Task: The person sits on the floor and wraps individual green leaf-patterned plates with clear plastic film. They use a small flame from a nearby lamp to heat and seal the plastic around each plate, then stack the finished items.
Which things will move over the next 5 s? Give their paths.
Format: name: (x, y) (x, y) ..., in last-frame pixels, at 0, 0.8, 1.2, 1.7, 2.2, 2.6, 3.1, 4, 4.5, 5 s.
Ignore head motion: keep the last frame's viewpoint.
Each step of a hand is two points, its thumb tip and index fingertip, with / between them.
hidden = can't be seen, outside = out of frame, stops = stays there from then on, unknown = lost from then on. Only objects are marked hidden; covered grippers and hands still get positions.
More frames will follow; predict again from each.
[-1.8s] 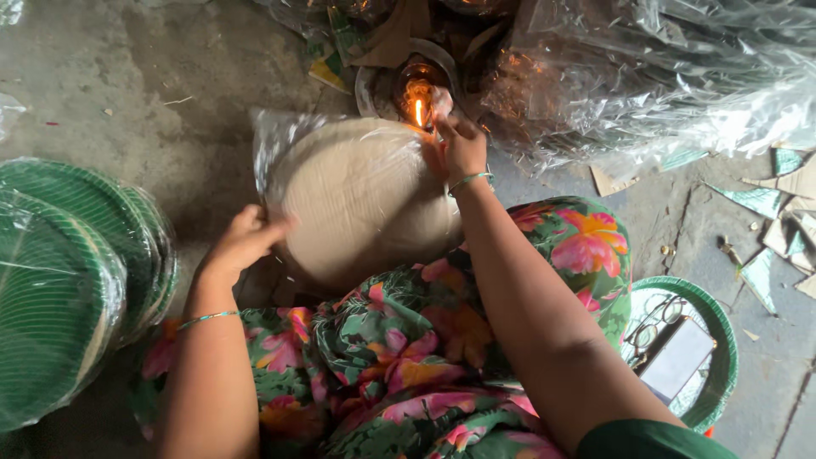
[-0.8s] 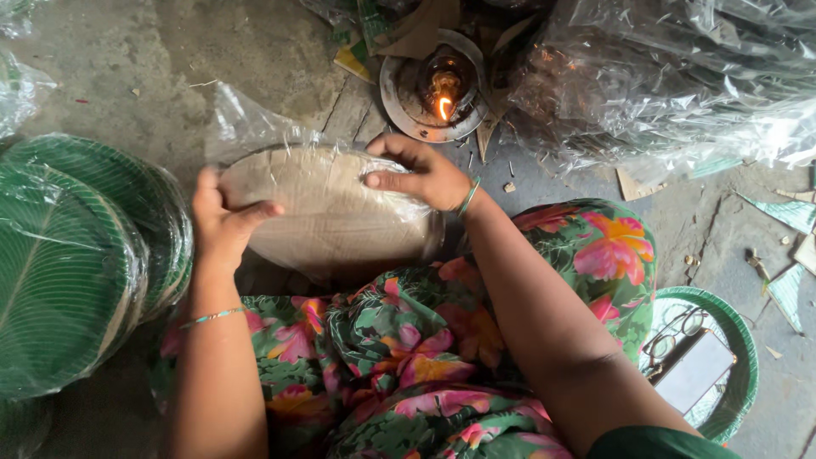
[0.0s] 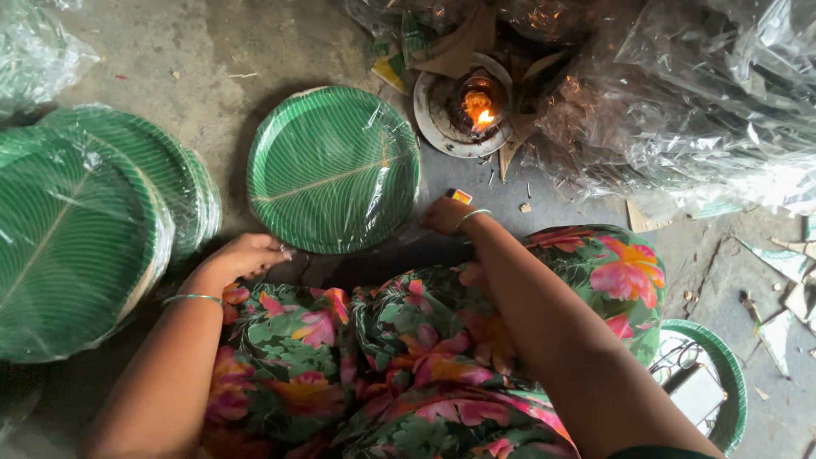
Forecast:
plastic-wrapped green plate pack: (334, 170) (336, 167) (386, 220) (357, 193) (407, 196) (367, 198) (381, 214) (354, 182) (43, 186) (64, 163)
short stack of wrapped green plates: (89, 236) (89, 236) (89, 236) (89, 236) (89, 236) (89, 236) (89, 236) (89, 236) (89, 236) (202, 247)
left hand: (293, 257)/(289, 254) (288, 251)/(288, 258) (146, 151)/(141, 153) (241, 135)/(240, 136) (335, 138)/(331, 144) (288, 108)/(288, 108) (369, 118)/(365, 115) (285, 182)/(250, 141) outside (76, 275)/(97, 262)
right hand: (414, 225)/(421, 224) (423, 220)/(426, 215) (551, 95)/(522, 69) (446, 143)/(450, 144) (480, 130)/(492, 127) (435, 167)/(429, 157) (419, 156)/(423, 153) (460, 170)/(462, 162) (158, 224)/(111, 234) (172, 174)/(159, 107)

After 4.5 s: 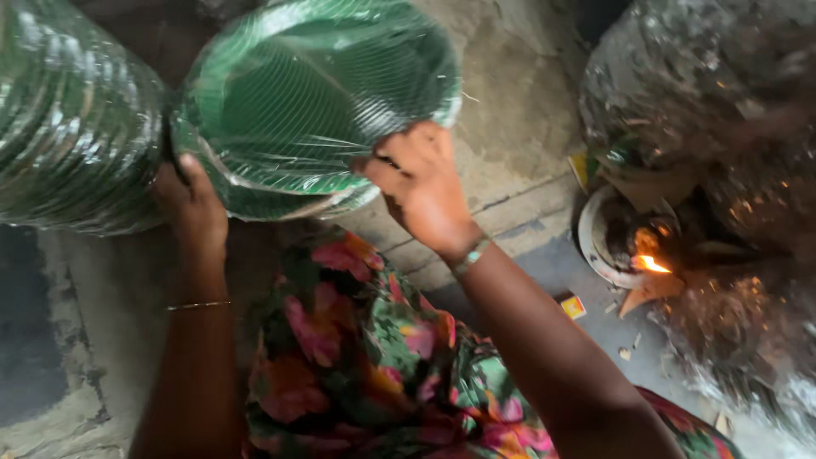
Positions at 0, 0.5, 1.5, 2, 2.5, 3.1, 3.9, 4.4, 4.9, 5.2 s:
plastic-wrapped green plate pack: (319, 96) (327, 84) (336, 91) (1, 250) hidden hidden hidden hidden hidden hidden
short stack of wrapped green plates: (300, 201) (328, 194) (317, 197) (162, 411) outside hidden hidden hidden hidden hidden
tall stack of green plates in loose plastic: outside outside outside outside outside outside outside outside (257, 53) (270, 46)
left hand: (194, 155)/(177, 148) (261, 161)/(272, 159) (294, 192)/(278, 179) outside/(59, 410) outside (181, 203)/(167, 186) outside/(321, 1) (263, 83)/(270, 116) (231, 125)/(227, 132) (353, 148)/(352, 147)
right hand: (384, 179)/(361, 168) (392, 141)/(426, 93) (436, 120)/(421, 111) (479, 183)/(484, 166) (462, 242)/(473, 215) (499, 277)/(517, 238) (498, 332)/(517, 278) (490, 310)/(512, 258) (490, 301)/(511, 250) (494, 304)/(513, 254)

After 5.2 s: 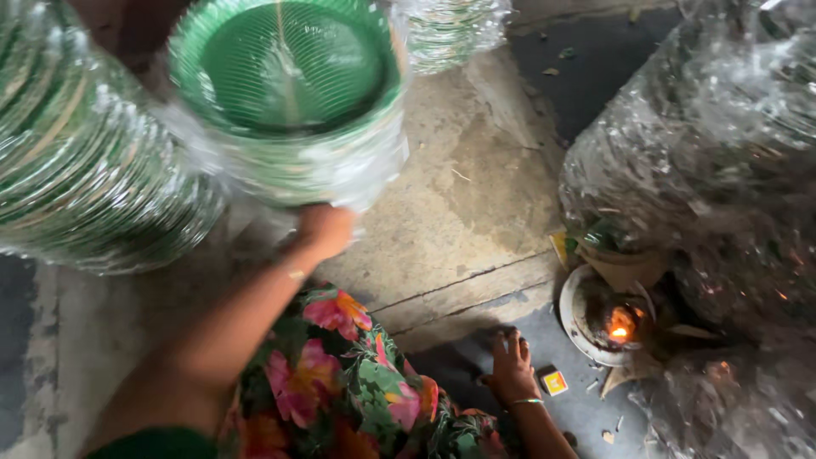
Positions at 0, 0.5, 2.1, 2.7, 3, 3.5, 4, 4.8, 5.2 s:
tall stack of green plates in loose plastic: (293, 128) (388, 206) stops
plastic-wrapped green plate pack: (283, 64) (283, 64) (392, 55) (511, 232) (479, 261) (477, 266) (534, 393) (491, 329) (502, 351)
left hand: (354, 218)/(353, 217) (482, 147)/(490, 121) outside/(480, 3) (423, 149)/(421, 188) (395, 283)/(368, 270) (422, 297)/(403, 296) (446, 311)/(447, 302) (495, 243)/(497, 238) (541, 272)/(538, 269)
right hand: (480, 383)/(500, 332) (482, 385)/(501, 332) (476, 312)/(487, 280) (625, 287)/(622, 280) (522, 352)/(527, 346) (488, 347)/(491, 339) outside/(711, 449) (584, 334)/(591, 338) (603, 347)/(611, 348)

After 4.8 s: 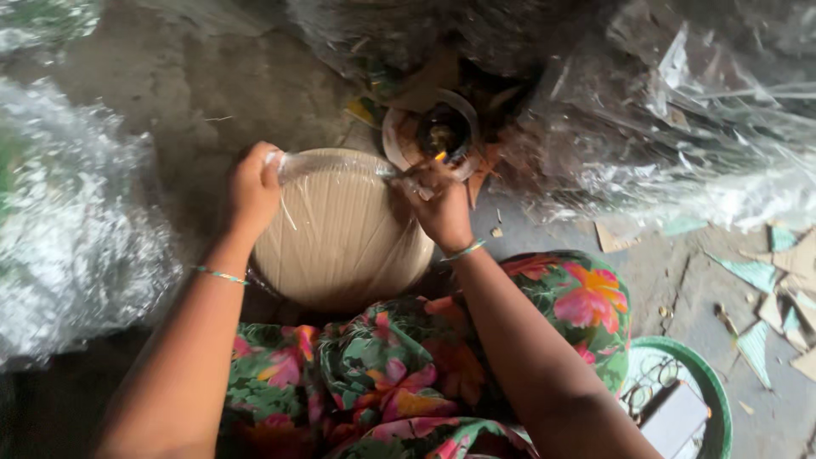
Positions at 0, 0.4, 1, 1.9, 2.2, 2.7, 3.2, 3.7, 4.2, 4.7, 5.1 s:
plastic-wrapped green plate pack: (342, 229) (376, 233) (340, 255) (351, 234) (348, 236) (327, 251) (307, 206) (311, 205) (278, 254) (314, 205) (364, 239)
left hand: (278, 156)/(279, 150) (347, 146)/(343, 144) (285, 186)/(281, 184) (300, 234)/(269, 217) (297, 232)/(268, 218) (262, 242)/(238, 209) (324, 286)/(313, 256) (275, 286)/(268, 281) (81, 232)/(79, 215) (192, 157)/(190, 172) (280, 186)/(273, 195)
right hand: (399, 175)/(409, 173) (439, 165)/(445, 161) (341, 211)/(351, 204) (436, 170)/(434, 182) (432, 168)/(434, 179) (366, 234)/(364, 202) (398, 171)/(393, 174) (404, 255)/(400, 236) (515, 97)/(501, 48) (409, 175)/(423, 180) (431, 174)/(433, 168)

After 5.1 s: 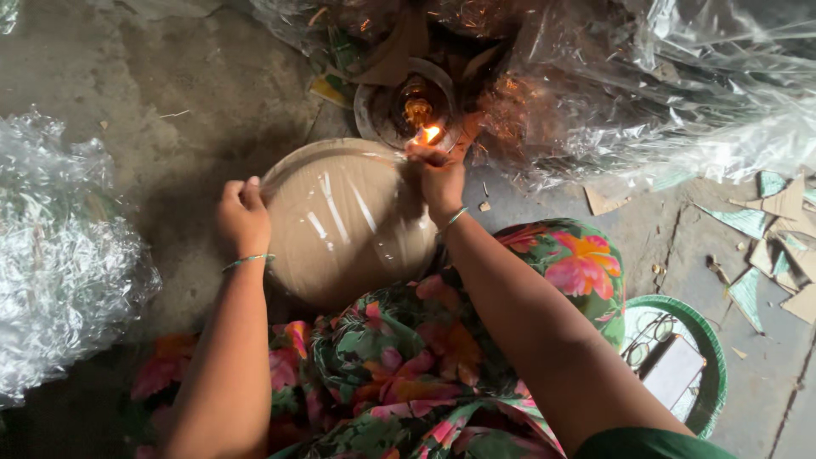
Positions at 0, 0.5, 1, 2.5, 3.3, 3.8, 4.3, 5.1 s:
plastic-wrapped green plate pack: (347, 223) (337, 220) (339, 255) (204, 130) (144, 80) stops
plastic-wrapped green plate pack: outside outside outside outside outside outside (242, 199) (307, 178)
left hand: (252, 177)/(247, 187) (236, 179)/(233, 187) (309, 195)/(306, 190) (70, 271)/outside outside unknown
right hand: (410, 148)/(411, 142) (400, 151)/(415, 143) (344, 190)/(340, 182) (276, 182)/(265, 158) (368, 195)/(362, 186) (320, 232)/(304, 207) (357, 103)/(352, 105) (345, 243)/(374, 246)

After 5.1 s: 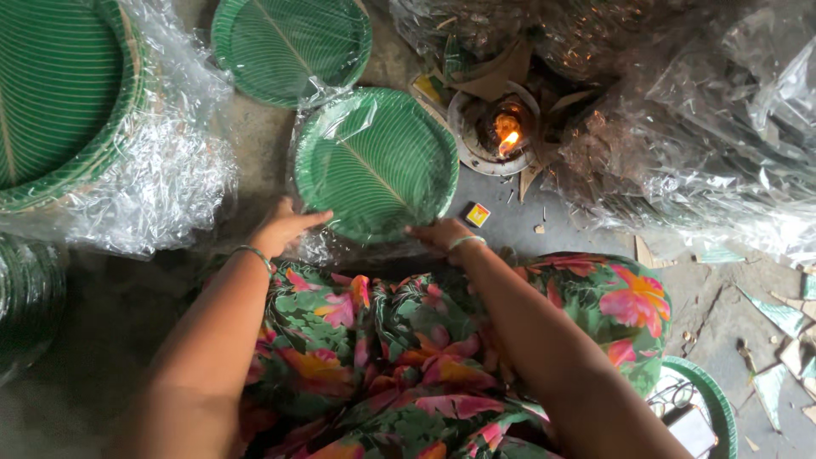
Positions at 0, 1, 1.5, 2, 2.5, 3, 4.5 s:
plastic-wrapped green plate pack: (375, 166) (452, 29) (410, 192) (426, 210) (414, 214) (391, 226) (368, 173)
left hand: (334, 212)/(307, 206) (309, 87)/(312, 84) (366, 120)/(363, 117) (405, 132)/(398, 131) (375, 145)/(376, 142) (297, 127)/(306, 153) (317, 223)/(292, 173)
right hand: (400, 228)/(422, 241) (465, 140)/(457, 151) (480, 152)/(483, 160) (501, 159)/(514, 163) (441, 167)/(434, 181) (403, 172)/(402, 158) (430, 205)/(442, 186)

